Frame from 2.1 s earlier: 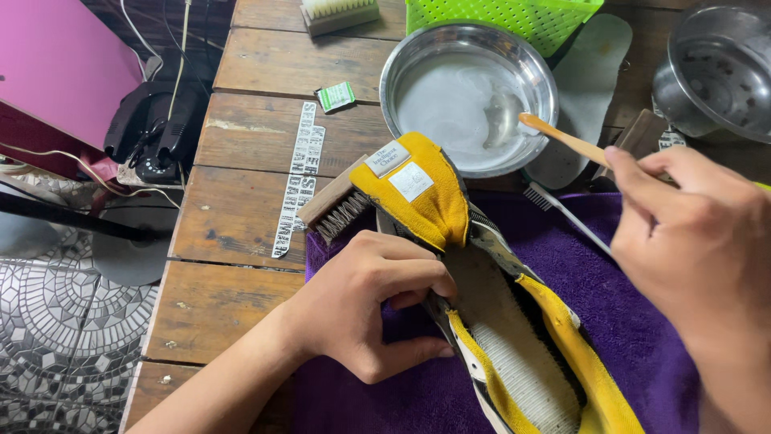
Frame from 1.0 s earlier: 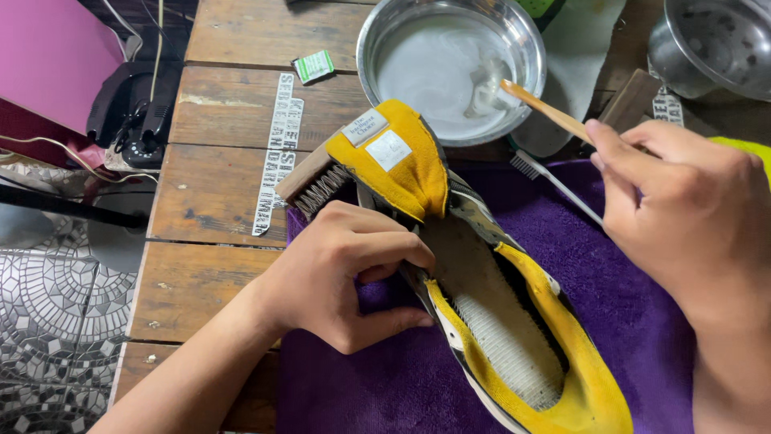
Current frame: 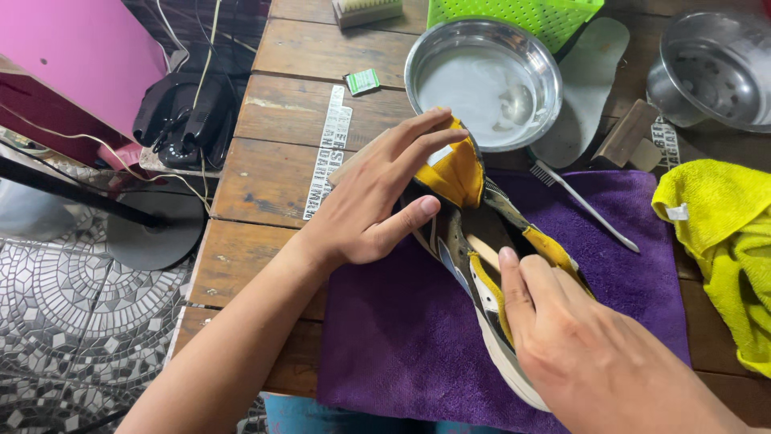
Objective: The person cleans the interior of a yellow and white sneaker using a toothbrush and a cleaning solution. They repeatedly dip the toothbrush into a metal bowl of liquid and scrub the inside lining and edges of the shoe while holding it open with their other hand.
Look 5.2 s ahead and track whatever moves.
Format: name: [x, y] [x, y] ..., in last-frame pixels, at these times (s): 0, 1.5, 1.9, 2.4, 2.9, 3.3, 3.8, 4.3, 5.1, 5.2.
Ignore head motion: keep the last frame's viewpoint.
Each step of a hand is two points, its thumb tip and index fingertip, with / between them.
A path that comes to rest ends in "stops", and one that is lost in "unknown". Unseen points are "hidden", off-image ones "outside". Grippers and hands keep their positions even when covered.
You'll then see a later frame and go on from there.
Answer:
left hand: [440, 203]/[467, 137] [411, 231]/[443, 131] stops
right hand: [545, 312]/[506, 246] [538, 268]/[478, 235] [547, 300]/[490, 301] [534, 297]/[503, 305] [548, 305]/[508, 312] [545, 305]/[528, 322] [541, 301]/[514, 310] [518, 295]/[499, 309] [527, 296]/[510, 310] [519, 296]/[506, 310]

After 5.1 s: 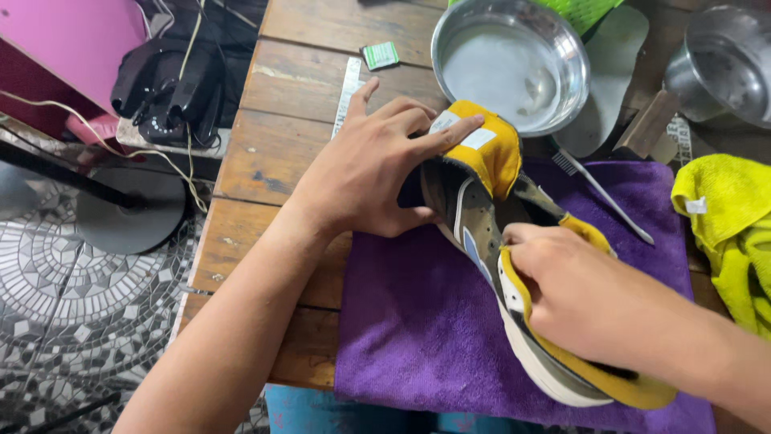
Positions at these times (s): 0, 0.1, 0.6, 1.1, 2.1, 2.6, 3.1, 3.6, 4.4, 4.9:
yellow and white sneaker: [520, 251] [523, 245] [525, 243] [524, 244] [526, 248] [525, 250] [532, 254] [534, 255] [534, 263] [538, 268]
left hand: [434, 215]/[483, 112] [435, 214]/[482, 113] [437, 212]/[482, 113] [438, 213]/[481, 116] [432, 212]/[479, 117] [441, 223]/[475, 119] [460, 238]/[489, 122] [457, 235]/[491, 125] [463, 234]/[485, 140] [461, 236]/[482, 147]
right hand: [554, 284]/[536, 298] [545, 283]/[533, 297] [543, 278]/[522, 292] [561, 275]/[519, 278] [566, 250]/[519, 250] [554, 246]/[525, 248] [566, 264]/[537, 273] [565, 267]/[536, 282] [563, 296]/[540, 300] [557, 272]/[534, 285]

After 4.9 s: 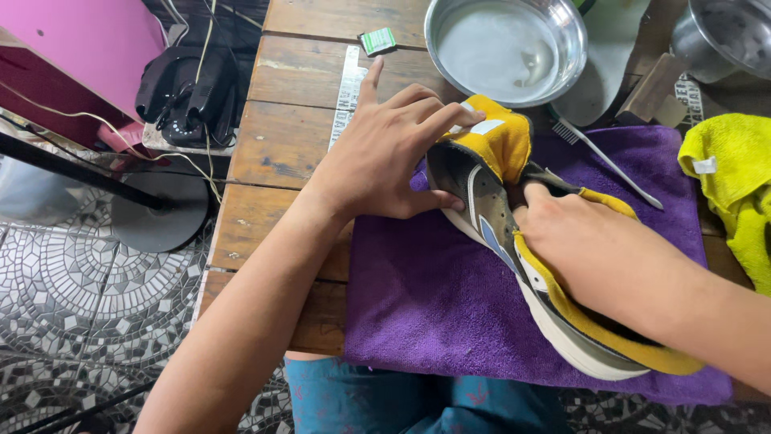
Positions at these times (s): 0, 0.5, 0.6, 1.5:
yellow and white sneaker: [536, 234] [542, 236] [540, 238] [566, 234]
left hand: [460, 209]/[474, 119] [457, 209]/[478, 121] [457, 210]/[477, 124] [454, 195]/[489, 87]
right hand: [559, 240]/[537, 255] [577, 255]/[550, 268] [574, 239]/[543, 256] unknown

